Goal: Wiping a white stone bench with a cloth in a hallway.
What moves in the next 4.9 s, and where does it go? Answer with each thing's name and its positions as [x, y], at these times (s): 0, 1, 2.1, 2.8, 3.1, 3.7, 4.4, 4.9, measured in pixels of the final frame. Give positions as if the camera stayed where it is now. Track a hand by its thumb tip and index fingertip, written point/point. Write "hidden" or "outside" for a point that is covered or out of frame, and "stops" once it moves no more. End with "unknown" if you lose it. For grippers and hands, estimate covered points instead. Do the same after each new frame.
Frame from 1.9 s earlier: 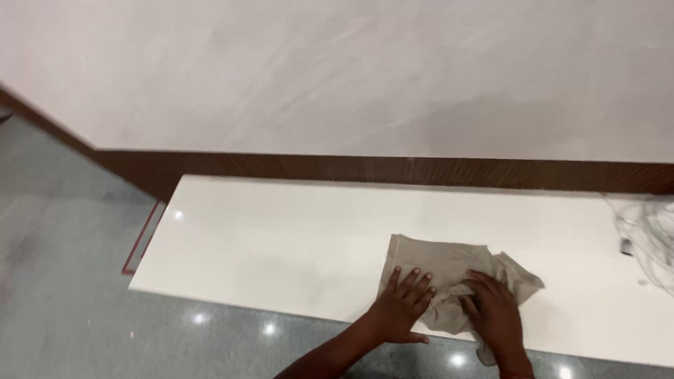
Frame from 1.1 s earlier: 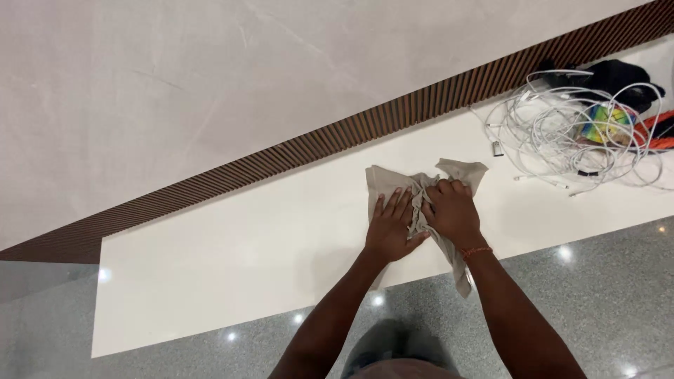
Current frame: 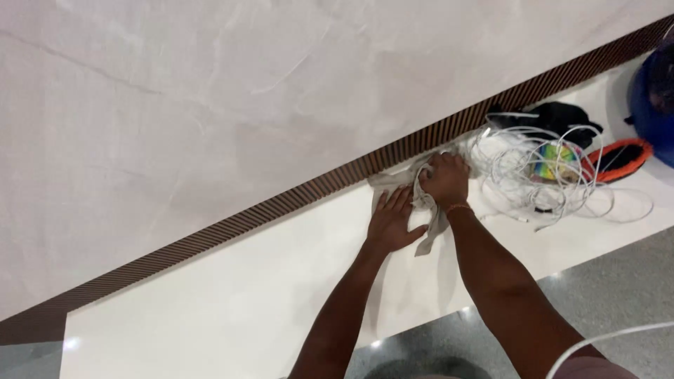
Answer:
beige cloth: [420, 187] [485, 256] [364, 287] [342, 299] [377, 269] [281, 340] [495, 368] [490, 358]
left hand: [425, 227]/[409, 194] [478, 288]/[477, 240] [375, 338]/[350, 299] [353, 337]/[329, 293] [382, 299]/[367, 259] outside/[258, 348] outside outside/[472, 366]
right hand: [422, 170]/[429, 161] [487, 258]/[498, 247] [365, 292]/[360, 262] [362, 327]/[349, 304] [393, 291]/[388, 265] [293, 357]/[277, 336] outside [496, 378]/[499, 349]

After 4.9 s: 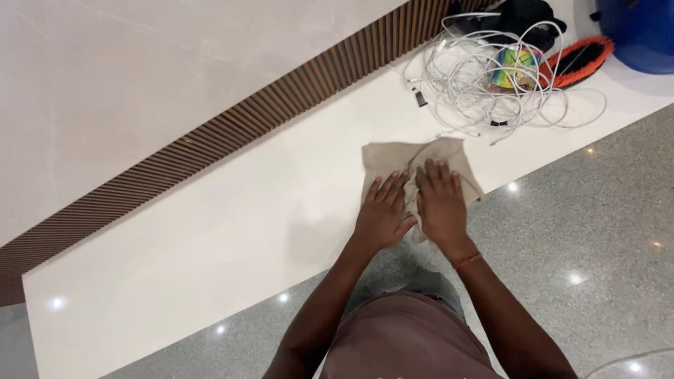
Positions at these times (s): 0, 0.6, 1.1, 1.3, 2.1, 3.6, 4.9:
beige cloth: [416, 177] [226, 275] [192, 271] [234, 246] [194, 249] [288, 279] outside
left hand: [417, 218]/[403, 190] [221, 303]/[198, 286] [187, 281]/[156, 271] [235, 262]/[208, 241] [180, 264]/[170, 251] [281, 304]/[261, 279] outside
right hand: [421, 191]/[423, 167] [230, 300]/[211, 286] [181, 273]/[175, 265] [234, 247]/[227, 240] [186, 259]/[174, 254] [296, 289]/[286, 277] outside

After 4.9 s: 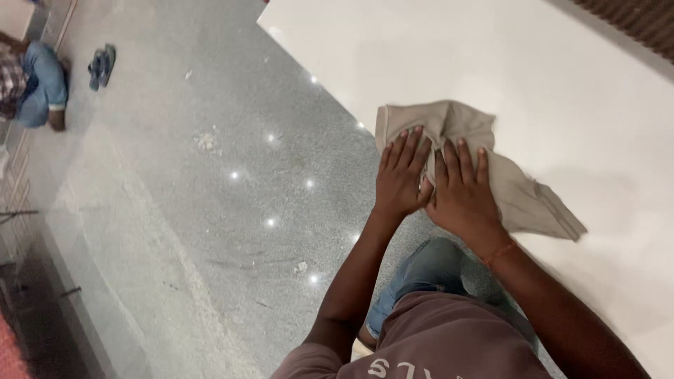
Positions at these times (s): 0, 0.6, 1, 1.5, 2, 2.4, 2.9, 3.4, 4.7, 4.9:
beige cloth: [458, 163] [406, 118] [445, 184] outside outside outside outside [575, 302] outside outside
left hand: [430, 174]/[427, 137] [380, 120]/[355, 90] [443, 189]/[419, 153] outside outside outside outside [589, 321]/[614, 287] outside outside
right hand: [430, 188]/[439, 154] [380, 132]/[388, 98] [437, 207]/[443, 174] outside outside outside outside [612, 330]/[634, 318] outside outside

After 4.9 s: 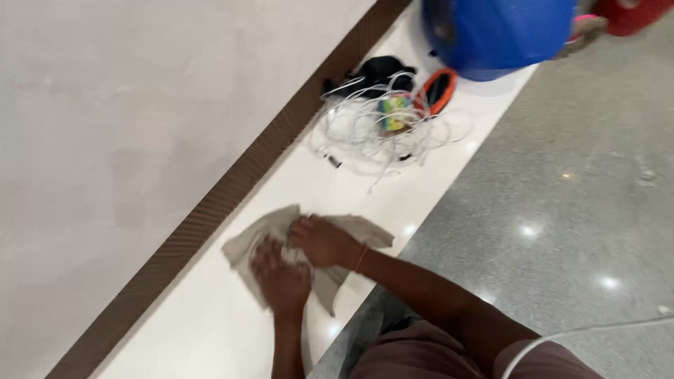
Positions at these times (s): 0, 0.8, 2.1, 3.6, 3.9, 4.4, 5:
beige cloth: [300, 251] [302, 303] [312, 236] stops
bundle of white cables with orange brush and colorful packet: [388, 121] [388, 121] [379, 132] [169, 346] outside outside outside
left hand: [302, 263]/[275, 241] [298, 331]/[275, 309] [361, 135]/[343, 123] [159, 366]/[130, 366] outside outside outside
right hand: [305, 256]/[291, 246] [289, 315]/[272, 294] [406, 103]/[418, 87] [179, 329]/[160, 286] outside outside [212, 298]/[204, 302]

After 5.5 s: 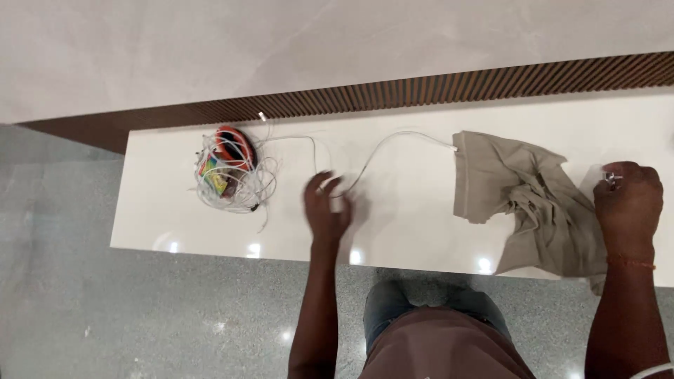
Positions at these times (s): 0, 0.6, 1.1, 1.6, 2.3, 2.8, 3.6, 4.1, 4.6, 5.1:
beige cloth: [529, 205] [529, 205] [521, 230] [538, 169] [511, 151] [535, 224] [574, 218] [604, 165] [577, 206] [568, 169]
bundle of white cables with orange brush and colorful packet: [232, 171] [210, 218] [261, 184] stops
small dark adapter: [611, 178] [308, 185] [304, 163] stops
left hand: [342, 191]/[338, 179] [250, 199]/[241, 200] [438, 247]/[436, 226] [544, 202]/[545, 169] [518, 183]/[517, 140] [537, 260]/[540, 220] [561, 256]/[575, 217] [593, 190]/[609, 150] [576, 246]/[578, 207] outside
right hand: [611, 185]/[612, 177] [309, 191]/[299, 183] [551, 266]/[577, 242] [570, 190]/[590, 161] [537, 175]/[541, 145] [562, 256]/[557, 220] [589, 252]/[610, 219] [629, 215]/[651, 192] [594, 235]/[614, 204] outside

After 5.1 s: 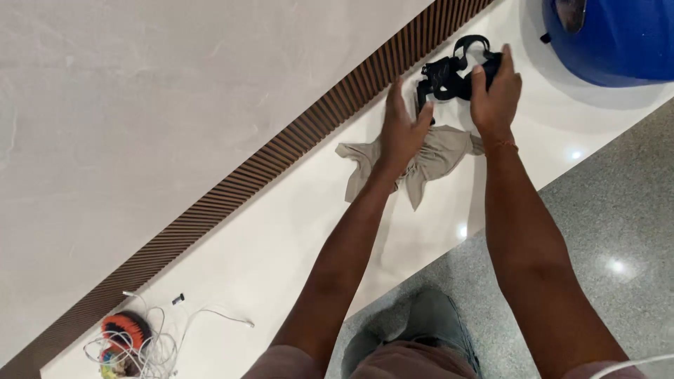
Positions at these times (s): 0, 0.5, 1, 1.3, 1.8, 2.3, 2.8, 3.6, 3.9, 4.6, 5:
beige cloth: [416, 160] [416, 160] [416, 160] [416, 160] [416, 160] [465, 152] [451, 184] [448, 161] [472, 171] [338, 227] [422, 208]
black head strap mount: [458, 74] [410, 163] [238, 309] [132, 334] [132, 362] stops
left hand: [431, 105]/[399, 78] [404, 215]/[381, 170] [218, 371]/[194, 361] outside outside [436, 211]/[424, 170] [466, 237]/[482, 200] [438, 199]/[434, 165] [474, 220]/[450, 166] [338, 255]/[317, 228] [423, 261]/[419, 226]
right hand: [479, 70]/[505, 47] [428, 189]/[424, 145] [234, 370]/[209, 332] outside outside [461, 196]/[472, 166] [466, 227]/[466, 205] [467, 180]/[454, 163] [479, 199]/[474, 166] [344, 262]/[336, 233] [431, 248]/[437, 216]

